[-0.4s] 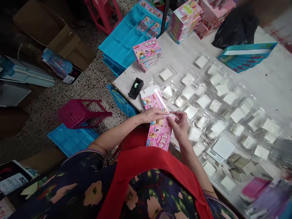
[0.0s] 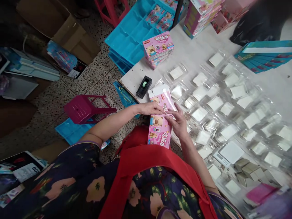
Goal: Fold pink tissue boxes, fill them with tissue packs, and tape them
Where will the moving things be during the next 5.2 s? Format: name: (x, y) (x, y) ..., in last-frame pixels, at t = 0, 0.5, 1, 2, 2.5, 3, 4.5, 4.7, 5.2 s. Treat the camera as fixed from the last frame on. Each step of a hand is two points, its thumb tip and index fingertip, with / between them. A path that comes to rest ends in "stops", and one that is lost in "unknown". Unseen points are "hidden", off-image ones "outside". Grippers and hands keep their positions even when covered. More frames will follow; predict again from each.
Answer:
pink tissue box: (160, 130) (148, 118) (146, 118) (161, 57) (159, 42) stops
pink tissue box: (162, 99) (162, 99) (162, 99) (162, 99) (162, 99) (165, 111) (170, 129) stops
left hand: (162, 114)/(165, 115) (140, 94)/(140, 93) (137, 97)/(136, 98) (157, 72)/(154, 61) (165, 72)/(161, 65) (164, 101)/(161, 106) (182, 109)/(186, 106) (183, 104)/(188, 103) (172, 103)/(174, 102)
right hand: (167, 116)/(166, 114) (139, 104)/(145, 97) (137, 106)/(144, 95) (187, 88)/(185, 85) (176, 114)/(174, 116) (175, 114)/(171, 115) (179, 109)/(185, 104) (177, 110)/(188, 101) (181, 103)/(178, 105)

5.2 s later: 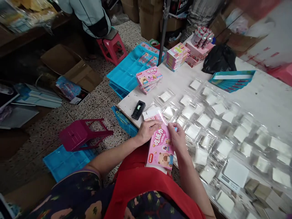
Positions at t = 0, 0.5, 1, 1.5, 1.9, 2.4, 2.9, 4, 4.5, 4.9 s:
pink tissue box: (162, 147) (147, 139) (146, 140) (149, 132) (154, 130) (167, 131) (169, 140) (218, 161) (205, 151) (198, 150)
white tissue pack in clear tray: hidden hidden hidden hidden hidden hidden hidden (194, 136) (188, 139) hidden
left hand: (162, 124)/(164, 123) (134, 116)/(134, 115) (135, 118)/(135, 119) (131, 118)/(131, 120) (154, 134)/(146, 115) (165, 151)/(169, 150) (170, 125)/(168, 124) (193, 146)/(203, 133) (195, 156)/(201, 135) (194, 147)/(197, 130)
right hand: (169, 123)/(169, 125) (135, 125)/(140, 116) (134, 129)/(137, 117) (146, 124)/(156, 112) (151, 136)/(162, 122) (171, 137)/(176, 123) (170, 151)/(179, 133) (209, 171)/(229, 153) (206, 166)/(215, 143) (197, 165)/(204, 141)

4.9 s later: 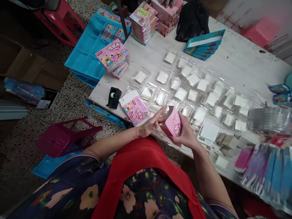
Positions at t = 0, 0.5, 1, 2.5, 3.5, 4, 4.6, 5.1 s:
pink tissue box: (172, 123) (149, 134) (138, 132) (126, 127) (116, 111) (108, 38) (110, 49) (110, 49)
left hand: (158, 122)/(166, 105) (151, 116)/(150, 118) (140, 116)/(145, 113) (111, 105)/(112, 106) (117, 108)/(113, 98) (110, 59)/(102, 50) (136, 103)/(130, 101) (135, 110)/(134, 96)
right hand: (171, 136)/(177, 113) (158, 120)/(157, 119) unknown

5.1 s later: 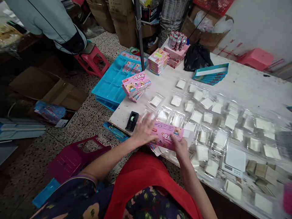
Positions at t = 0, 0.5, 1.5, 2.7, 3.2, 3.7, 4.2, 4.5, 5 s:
pink tissue box: (167, 135) (162, 146) (152, 153) (141, 145) (150, 147) (174, 148) (221, 169) (241, 194) (227, 180)
white tissue pack in clear tray: (202, 152) (202, 152) (202, 152) (202, 152) (202, 152) (202, 152) (202, 152) (202, 152) (214, 164)
left hand: (160, 136)/(157, 121) (166, 130)/(163, 122) (151, 138)/(154, 134) (126, 133)/(126, 134) (153, 152)/(146, 133) (165, 146)/(161, 138) (214, 158)/(211, 152) (200, 150)/(214, 155) (205, 165)/(224, 157)
right hand: (170, 135)/(169, 134) (170, 131)/(172, 128) (158, 135)/(158, 131) (134, 134)/(141, 120) (149, 150)/(155, 133) (181, 159)/(180, 136) (204, 174)/(229, 165) (229, 200)/(247, 188) (221, 190)/(237, 175)

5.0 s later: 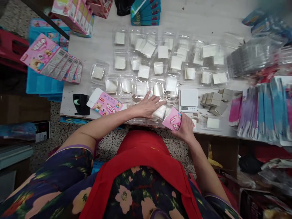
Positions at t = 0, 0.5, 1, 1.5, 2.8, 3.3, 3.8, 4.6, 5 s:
pink tissue box: (173, 120) (157, 108) (146, 103) (130, 117) (103, 128) (99, 127) (103, 129) (70, 120) (28, 64)
white tissue pack in clear tray: (160, 111) (148, 106) (132, 99) hidden hidden hidden hidden hidden hidden
left hand: (152, 116)/(165, 101) (145, 115)/(151, 101) (128, 100)/(127, 88) (123, 108)/(118, 93) (92, 112)/(99, 112) (79, 113)/(79, 112) (81, 115)/(80, 116) (64, 115)/(62, 108) (32, 80)/(20, 71)
right hand: (172, 129)/(181, 112) (160, 118)/(163, 98) (150, 113)/(151, 92) (133, 107)/(136, 95) (101, 110)/(106, 111) (79, 123)/(86, 110) (85, 127)/(86, 113) (53, 117)/(62, 104) (77, 81)/(85, 78)

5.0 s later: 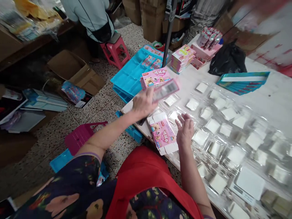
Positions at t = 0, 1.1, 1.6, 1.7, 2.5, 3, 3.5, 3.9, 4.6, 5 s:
pink tissue box: (164, 91) (157, 72) stops
pink tissue box: (162, 133) (163, 135) (184, 150) (184, 151) (171, 159) (169, 161) (165, 158) (158, 150) (153, 143) (149, 136)
left hand: (160, 102)/(156, 92) (164, 125)/(159, 121) (172, 143)/(168, 139) (176, 150)/(175, 135) (173, 130)/(172, 133) (173, 140)/(179, 135) (168, 141)/(173, 138) (153, 128)/(156, 128) (139, 124)/(138, 125) (140, 132)/(139, 129)
right hand: (188, 120)/(185, 115) (174, 144)/(173, 145) unknown

